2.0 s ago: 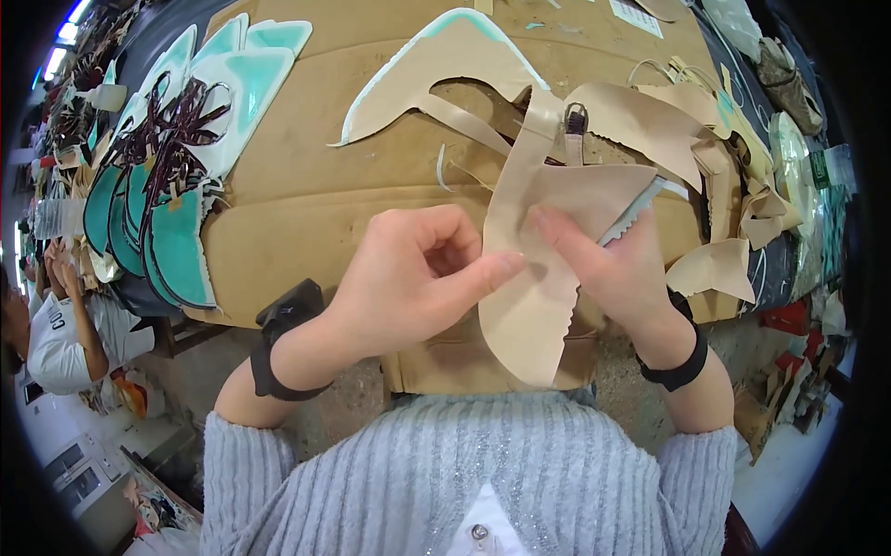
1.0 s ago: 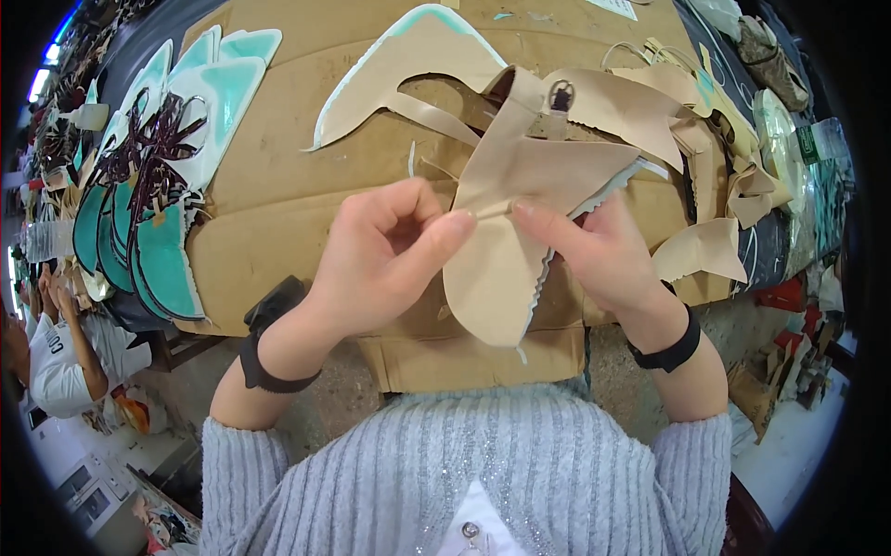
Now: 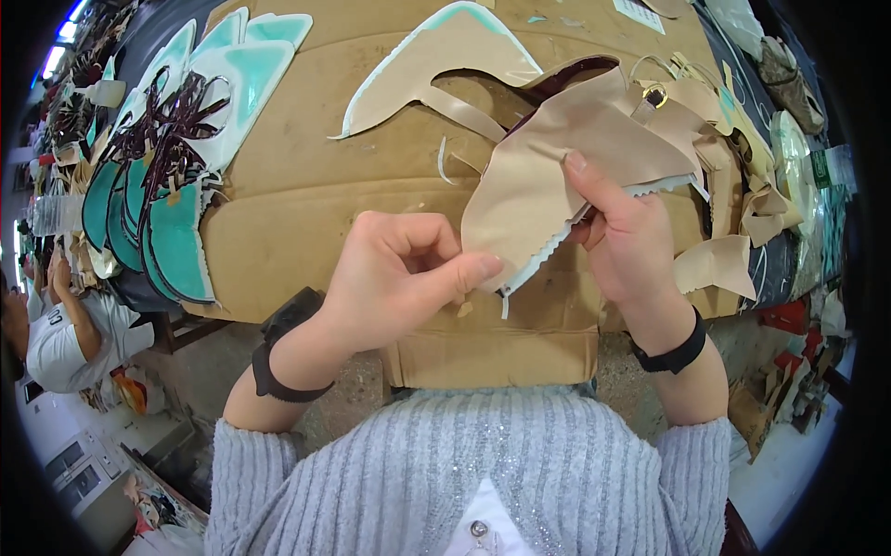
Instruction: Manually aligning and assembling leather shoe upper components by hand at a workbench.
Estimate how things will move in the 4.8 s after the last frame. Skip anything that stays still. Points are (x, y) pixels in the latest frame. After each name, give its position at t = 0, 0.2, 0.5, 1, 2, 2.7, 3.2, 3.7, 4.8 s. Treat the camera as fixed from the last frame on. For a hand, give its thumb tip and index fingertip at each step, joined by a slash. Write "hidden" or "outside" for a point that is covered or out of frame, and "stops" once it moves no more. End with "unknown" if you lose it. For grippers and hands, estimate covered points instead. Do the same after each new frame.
beige-lined shoe upper with buckle strap: (557, 132) (557, 129) (562, 129) (565, 125) (562, 124) (540, 125) (517, 138) stops
left hand: (493, 267)/(458, 285) (495, 265)/(460, 283) (501, 271)/(463, 290) (500, 268)/(462, 283) (506, 263)/(476, 277) (498, 175)/(467, 156) (485, 311)/(515, 292) (478, 242)/(498, 220) (516, 212)/(510, 208)
right hand: (573, 156)/(565, 144) (578, 156)/(569, 140) (582, 157)/(577, 137) (583, 153)/(577, 132) (582, 153)/(568, 140) (561, 180)/(544, 156) (552, 165)/(532, 167) (543, 191)/(521, 181) (531, 191)/(523, 160)

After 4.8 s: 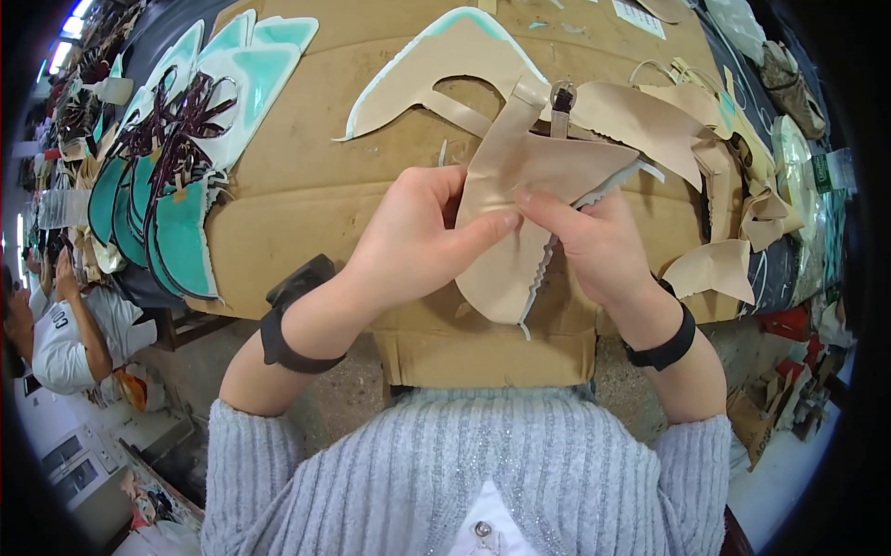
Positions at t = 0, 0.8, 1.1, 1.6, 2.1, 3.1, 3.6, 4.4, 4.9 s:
beige-lined shoe upper with buckle strap: (512, 142) (535, 123) (541, 121) (550, 119) (545, 115) (524, 124) (515, 126) (547, 108) (542, 101)
left hand: (514, 214)/(508, 210) (472, 228)/(438, 247) (483, 214)/(440, 251) (488, 210)/(460, 227) (517, 153)/(495, 157) (520, 178)/(496, 182) (500, 187)/(496, 187) (542, 200)/(538, 203) (517, 175)/(513, 167)
right hand: (528, 193)/(522, 163) (541, 164)/(540, 140) (554, 154)/(556, 127) (574, 138)/(558, 126) (551, 162)/(549, 137) (539, 165)/(528, 143) (530, 181)/(513, 161) (560, 138)/(556, 114) (563, 136)/(563, 114)

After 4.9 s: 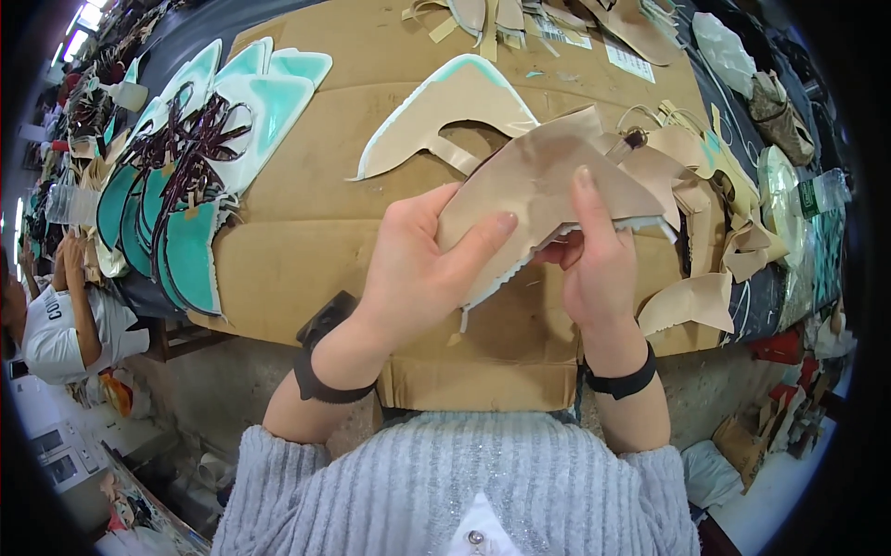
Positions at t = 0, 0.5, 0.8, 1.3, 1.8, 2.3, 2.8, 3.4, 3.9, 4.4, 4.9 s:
beige-lined shoe upper with buckle strap: (540, 153) (548, 164) (549, 164) (542, 163) (524, 172) (524, 174) (467, 168) (555, 278) (515, 273) (517, 268) (601, 130)
left hand: (514, 221)/(510, 212) (523, 209)/(508, 220) (524, 288)/(524, 244) (505, 265)/(511, 244) (505, 247)/(505, 255) (520, 249)/(527, 255) (499, 217)/(502, 222) (545, 337)/(516, 360) (474, 211)/(535, 190) (475, 303)/(540, 265) (554, 183)/(577, 172)
right hand: (557, 186)/(558, 164) (538, 225)/(530, 209) (548, 206)/(548, 189) (527, 231)/(524, 205) (534, 228)/(527, 219) (604, 175)/(595, 237) (530, 230)/(524, 246) (577, 303)/(578, 297) (533, 333)/(537, 328) (533, 331)/(533, 326) (709, 115)/(654, 94)

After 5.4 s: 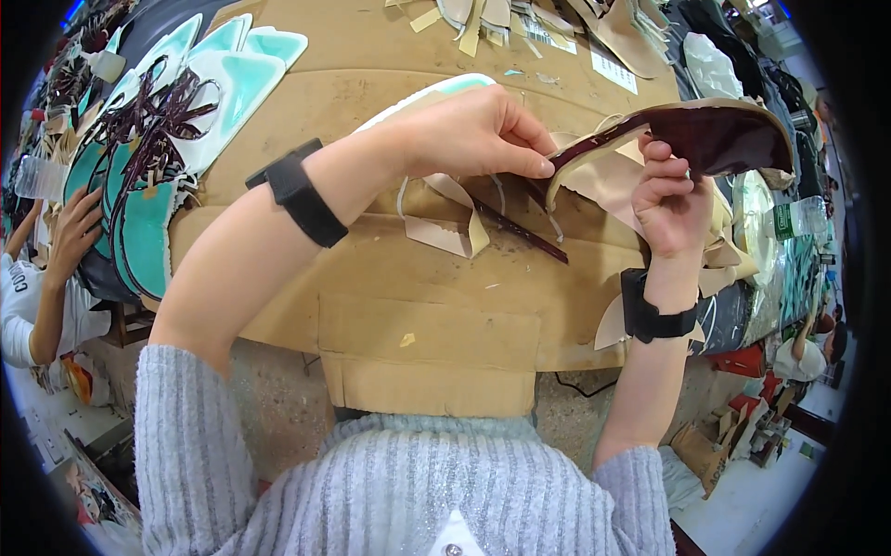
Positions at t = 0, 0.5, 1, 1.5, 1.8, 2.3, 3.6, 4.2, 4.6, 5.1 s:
beige-lined shoe upper with buckle strap: (592, 143) (633, 138) (606, 175) (510, 221) (505, 240) (503, 216) stops
left hand: (541, 169)/(547, 166) (624, 171)/(599, 183) (498, 117)/(524, 99) (469, 171)/(494, 149) (466, 248)/(511, 215) (470, 227)/(507, 174) (474, 271)/(501, 255) (454, 267)/(492, 252) (463, 332)/(506, 279) (470, 305)/(512, 242)
right hand: (683, 147)/(644, 132) (703, 168)/(673, 142) (688, 210)/(652, 198) (547, 248)/(540, 234) (551, 261)/(556, 237) (515, 333)/(508, 265) (541, 356)/(515, 328) (537, 358)/(515, 329) (537, 366)/(516, 338) (547, 317)/(529, 283)

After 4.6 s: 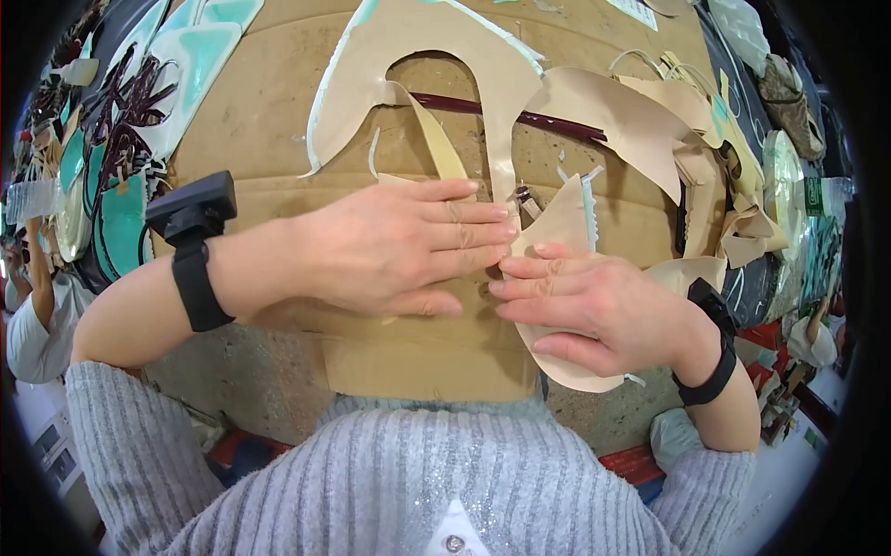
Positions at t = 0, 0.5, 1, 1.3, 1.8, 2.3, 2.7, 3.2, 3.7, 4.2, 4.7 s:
beige-lined shoe upper with buckle strap: (503, 181) (499, 174) (494, 168) (503, 170) (504, 179) (507, 188) (506, 176) (496, 173) (518, 173) outside outside
left hand: (454, 307)/(505, 242) (462, 274)/(511, 197) (459, 139)/(491, 58) (479, 215)/(519, 115) (485, 290)/(518, 174) (469, 322)/(514, 232) (483, 324)/(514, 221) (453, 38)/outside (421, 36)/(428, 14) unknown
right hand: (540, 349)/(517, 314) (554, 289)/(533, 248) (543, 287)/(519, 242) (547, 290)/(520, 247) (549, 295)/(523, 254) (586, 329)/(552, 311) (580, 332)/(545, 310) (608, 294)/(608, 273) (654, 276)/(655, 259) outside outside

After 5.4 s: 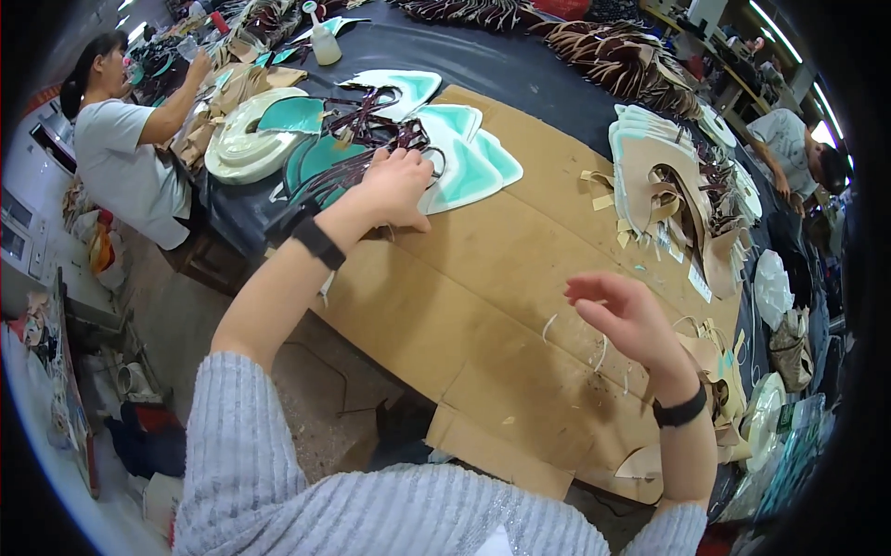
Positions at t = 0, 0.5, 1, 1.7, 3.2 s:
teal and white shoe upper with burgundy straps: (355, 104) (349, 106) (364, 64) (661, 307) (567, 358)
left hand: (421, 216)/(421, 175) (372, 122)/(370, 115) (384, 32)/(385, 30) (615, 352)/(629, 331) (517, 371)/(534, 346)
right hand: (577, 310)/(569, 285) (560, 351)/(551, 327) (579, 322)/(565, 306) (691, 270)/(681, 251) (803, 422)/(809, 435)

